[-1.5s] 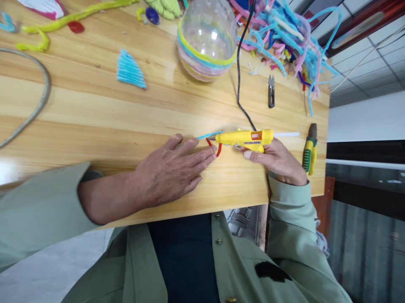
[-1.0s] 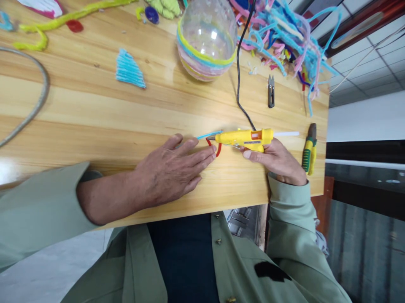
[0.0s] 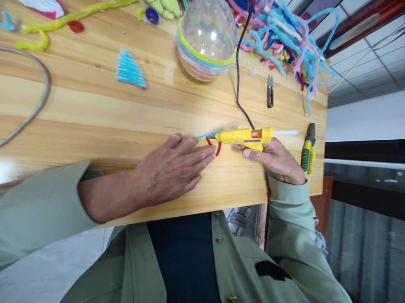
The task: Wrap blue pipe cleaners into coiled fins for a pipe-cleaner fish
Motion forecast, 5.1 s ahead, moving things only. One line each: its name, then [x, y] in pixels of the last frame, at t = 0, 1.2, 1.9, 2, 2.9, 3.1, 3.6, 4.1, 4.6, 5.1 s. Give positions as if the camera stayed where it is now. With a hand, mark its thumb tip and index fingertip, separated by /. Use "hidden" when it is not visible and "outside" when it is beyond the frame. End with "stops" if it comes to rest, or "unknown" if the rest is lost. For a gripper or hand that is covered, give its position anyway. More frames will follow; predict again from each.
yellow hot glue gun: [249, 136] [247, 137] [247, 137] [247, 137] [249, 137] [249, 137] [250, 137] [269, 133] [288, 120] [313, 115]
right hand: [240, 154]/[234, 150] [238, 155]/[232, 150] [238, 155]/[231, 150] [238, 154]/[231, 149] [238, 155]/[232, 149] [239, 156]/[233, 150] [239, 156]/[235, 150] [258, 154]/[258, 155] [295, 138]/[270, 137] [323, 106]/[309, 115]

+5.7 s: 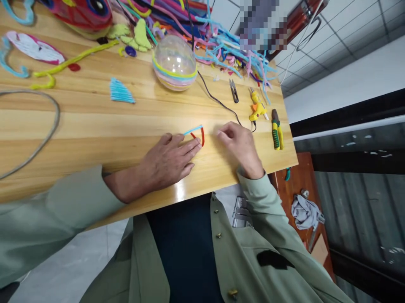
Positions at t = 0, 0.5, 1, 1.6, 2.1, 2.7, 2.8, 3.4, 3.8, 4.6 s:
long blue pipe cleaner: [189, 132] [193, 127] [186, 122] [186, 115] [185, 114] [188, 118] [188, 118] [189, 122] [190, 124] [195, 122]
bent red pipe cleaner: [202, 140] [198, 138] [203, 134] [208, 111] [210, 106] [211, 106] [211, 106] [212, 108] [213, 112] [209, 116]
left hand: [192, 160]/[200, 148] [186, 146]/[187, 146] [177, 127]/[177, 131] [182, 119]/[177, 125] [180, 118]/[177, 126] [184, 122]/[179, 128] [184, 123]/[179, 128] [184, 125]/[181, 132] [183, 127]/[181, 133] [191, 127]/[188, 131]
right hand: [220, 133]/[221, 136] [202, 135]/[204, 140] [202, 129]/[208, 129] [199, 118]/[199, 117] [196, 116]/[198, 118] [196, 114]/[197, 115] [196, 115]/[196, 115] [197, 117]/[200, 117] [195, 118]/[199, 118] [192, 127]/[201, 120]

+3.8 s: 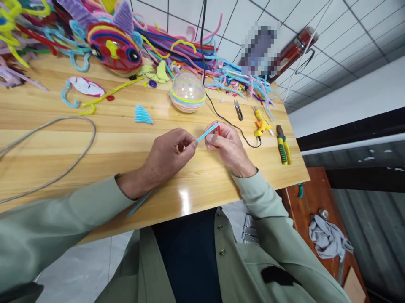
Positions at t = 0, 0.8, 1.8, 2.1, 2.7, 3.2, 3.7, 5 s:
long blue pipe cleaner: [199, 141] [203, 140] [202, 141] [202, 143] [172, 170] [171, 175] stops
bent red pipe cleaner: [219, 132] [217, 136] [215, 137] [216, 138] [211, 137] [212, 133] [214, 133] [214, 140]
left hand: [192, 144]/[191, 149] [199, 144]/[196, 147] [207, 145]/[199, 147] [207, 146]/[198, 147] [198, 139]/[188, 142] [202, 142]/[195, 141] [205, 145]/[196, 144] [203, 148]/[195, 146]
right hand: [203, 136]/[207, 135] [201, 145]/[208, 137] [198, 146]/[208, 134] [198, 147]/[207, 135] [219, 122]/[206, 127] [202, 141]/[202, 138] [203, 142]/[202, 139] [198, 140]/[204, 140]

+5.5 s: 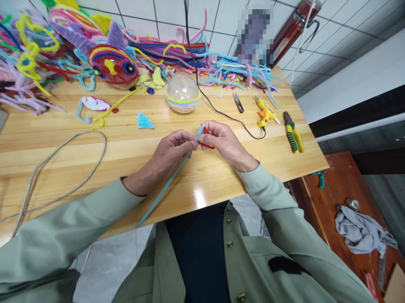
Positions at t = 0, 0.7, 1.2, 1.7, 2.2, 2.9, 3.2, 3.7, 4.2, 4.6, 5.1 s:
long blue pipe cleaner: [172, 176] [197, 163] [187, 162] [158, 170] [155, 173] [155, 183] [168, 183] [180, 181] [180, 178] [178, 177] [177, 178]
bent red pipe cleaner: [207, 137] [191, 122] [175, 123] [133, 134] [130, 136] [145, 145] [163, 143] [185, 143] [185, 141] stops
blue coiled fin: [145, 122] [145, 122] [145, 122] [143, 121] [144, 123] [149, 132] [158, 134] [176, 137] [176, 137] [173, 136] [172, 136]
left hand: [201, 145]/[195, 145] [184, 131]/[175, 133] [170, 133]/[159, 137] [130, 148]/[122, 152] [126, 150]/[121, 155] [135, 157]/[132, 159] [153, 153]/[149, 155] [176, 148]/[169, 154] [175, 146]/[169, 153] [173, 144]/[166, 151] [172, 146]/[164, 153]
right hand: [191, 137]/[202, 139] [203, 127]/[200, 134] [198, 139]/[199, 140] [144, 120]/[143, 110] [146, 123]/[143, 113] [162, 134]/[152, 139] [169, 139]/[165, 139] [179, 135]/[176, 133] stops

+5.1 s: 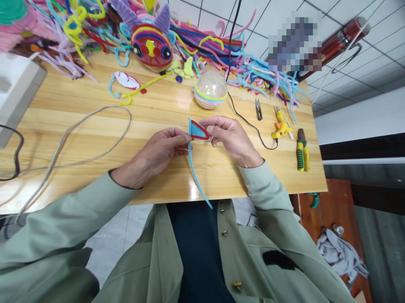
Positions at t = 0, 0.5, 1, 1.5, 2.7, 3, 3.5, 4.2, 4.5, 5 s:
long blue pipe cleaner: [192, 168] [192, 169] [191, 169] [191, 168] [187, 169] [182, 167] [166, 158] [176, 166] [178, 166] [181, 167]
bent red pipe cleaner: [204, 135] [204, 136] [203, 137] [203, 137] [200, 134] [195, 132] [169, 115] [187, 123] [192, 124] [196, 125]
blue coiled fin: [197, 130] [197, 130] [197, 131] [197, 131] [194, 130] [188, 127] [167, 112] [165, 102] stops
left hand: [196, 139]/[185, 143] [196, 138]/[185, 143] [197, 139]/[185, 142] [196, 140]/[187, 142] [193, 137]/[184, 140] [186, 135]/[179, 138] [163, 124]/[155, 125] [180, 134]/[174, 139] [185, 137]/[178, 140] [185, 136]/[180, 140]
right hand: [204, 130]/[197, 124] [202, 132]/[196, 126] [203, 135]/[196, 126] [203, 134]/[197, 125] [201, 131]/[196, 124] [195, 128]/[192, 122] [174, 108]/[178, 106] [167, 128]/[176, 113] [171, 126]/[185, 114] [177, 129]/[188, 116]

